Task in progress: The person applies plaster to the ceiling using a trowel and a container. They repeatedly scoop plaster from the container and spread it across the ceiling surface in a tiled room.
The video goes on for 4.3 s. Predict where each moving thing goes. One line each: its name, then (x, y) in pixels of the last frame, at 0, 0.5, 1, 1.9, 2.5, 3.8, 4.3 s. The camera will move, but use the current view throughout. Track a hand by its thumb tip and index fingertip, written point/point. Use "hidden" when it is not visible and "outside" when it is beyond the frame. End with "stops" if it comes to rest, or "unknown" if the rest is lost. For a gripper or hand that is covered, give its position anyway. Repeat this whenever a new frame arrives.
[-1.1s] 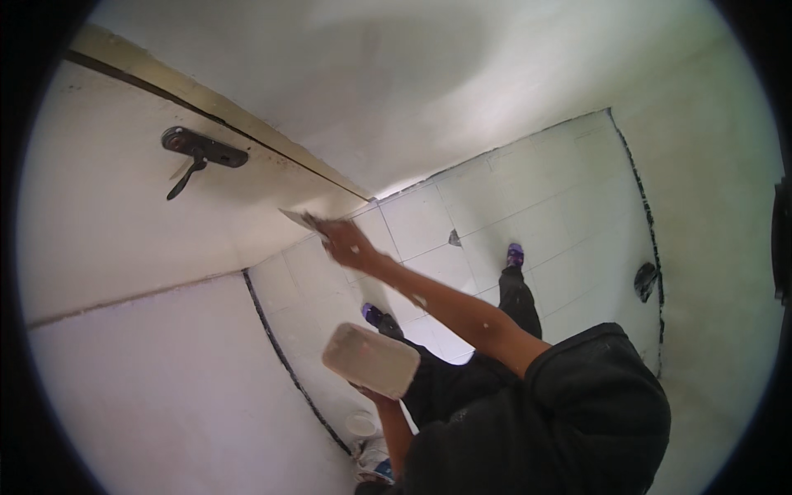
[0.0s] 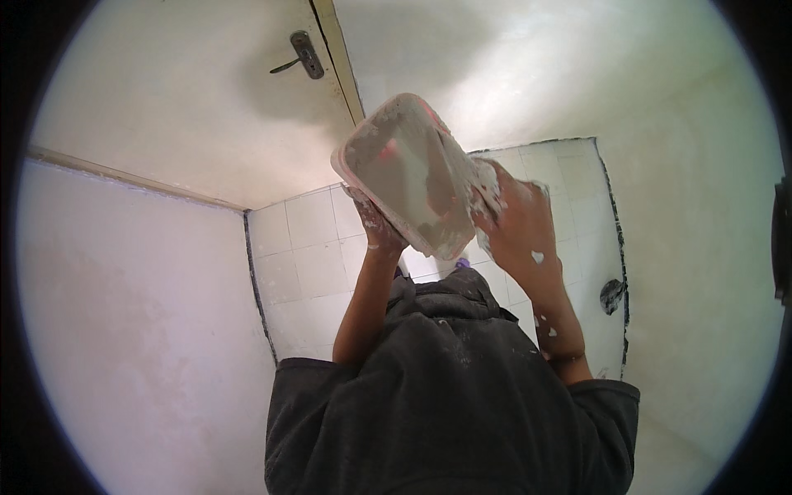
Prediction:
pink plastic plaster container: (406, 176) (435, 189) (465, 196) (354, 234) (374, 262) (375, 266) (370, 273)
plaster-covered trowel: (478, 183) (465, 169) (472, 205) (440, 195) (402, 171) (398, 165) (391, 140)
left hand: (347, 177)/(373, 153) (392, 193)/(405, 160) (412, 175)/(432, 153) (320, 228)/(329, 216) (355, 257)/(359, 256) (353, 263)/(360, 262) (348, 270)/(355, 268)
right hand: (478, 212)/(482, 172) (465, 186)/(470, 166) (482, 222)/(471, 190) (455, 205)/(452, 198) (400, 175)/(402, 171) (403, 164)/(402, 163) (399, 137)/(397, 136)

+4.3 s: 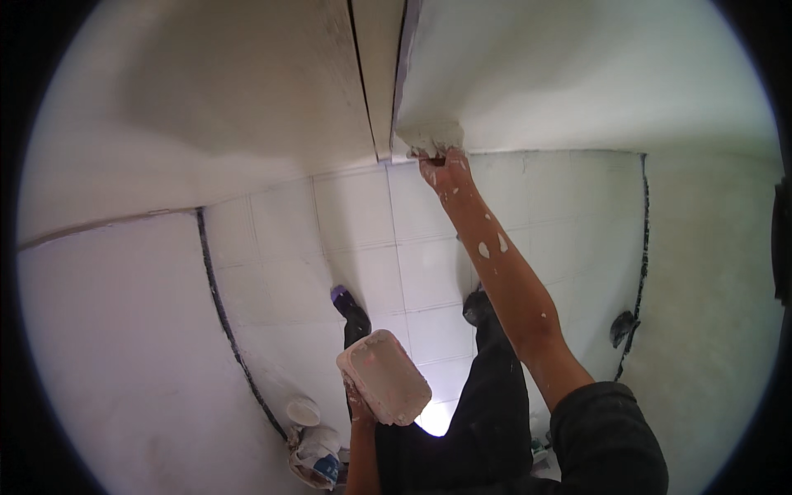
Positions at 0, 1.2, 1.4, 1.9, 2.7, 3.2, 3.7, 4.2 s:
pink plastic plaster container: (385, 377) (390, 351) (386, 370) (355, 417) (323, 420) (301, 410) (315, 412) (327, 406)
plaster-covered trowel: (432, 140) (415, 159) (424, 149) (523, 8) (419, 50) (465, 44) (380, 104) (519, 350)
left hand: (351, 377)/(359, 361) (370, 350)/(365, 338) (351, 367)/(363, 351) (309, 424)/(323, 396) (289, 429)/(294, 405) (271, 420)/(279, 396) (282, 424)/(288, 400) (280, 403)/(305, 368)
right hand: (449, 139)/(443, 134) (421, 160)/(423, 155) (435, 150)/(433, 144) (559, 22)/(535, 18) (372, 74)/(411, 52) (425, 64)/(460, 50) (362, 144)/(389, 94) (585, 383)/(549, 351)

